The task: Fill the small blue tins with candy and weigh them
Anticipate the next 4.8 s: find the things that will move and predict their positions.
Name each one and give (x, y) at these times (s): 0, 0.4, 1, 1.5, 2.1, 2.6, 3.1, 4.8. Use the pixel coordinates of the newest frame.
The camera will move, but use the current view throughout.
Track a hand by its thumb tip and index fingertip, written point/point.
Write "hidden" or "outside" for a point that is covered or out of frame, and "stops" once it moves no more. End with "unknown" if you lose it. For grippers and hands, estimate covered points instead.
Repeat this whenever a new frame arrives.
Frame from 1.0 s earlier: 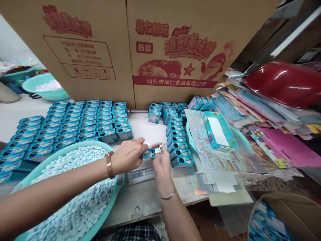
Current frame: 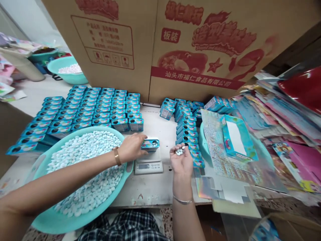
small blue candy tin: (150, 145) (148, 143) (148, 143) (152, 145) (154, 146) (160, 122) (131, 127) (131, 127)
handful of pale blue candies: (180, 151) (177, 155) (178, 162) (176, 155) (175, 157) (174, 160) (172, 165) hidden
left hand: (148, 151)/(147, 139) (147, 142)/(144, 121) (160, 151)/(162, 133) (150, 155)/(151, 138) (154, 154)/(157, 140) (164, 115)/(160, 115) (132, 103)/(138, 109) unknown
right hand: (185, 145)/(184, 146) (182, 148)/(180, 149) (181, 154)/(180, 154) (182, 148)/(181, 150) (182, 150)/(180, 151) (180, 153)/(178, 154) (177, 159)/(176, 159) (43, 164)/(57, 150)

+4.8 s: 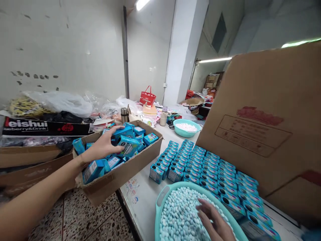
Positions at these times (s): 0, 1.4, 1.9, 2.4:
pair of small blue tins: (126, 141) (223, 238) (208, 220) hidden
left hand: (124, 148)/(125, 128) (213, 221)/(193, 190) outside/(191, 196) unknown
right hand: (200, 208)/(197, 196) outside outside/(227, 235) outside

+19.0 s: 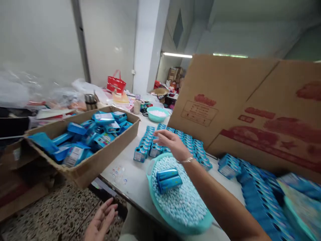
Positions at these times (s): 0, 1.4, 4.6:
pair of small blue tins: (169, 180) (178, 165) (196, 175)
left hand: (114, 207)/(112, 198) (171, 175)/(161, 157) (186, 183)/(179, 164)
right hand: (158, 135)/(155, 134) (175, 202)/(168, 197) (204, 156)/(188, 157)

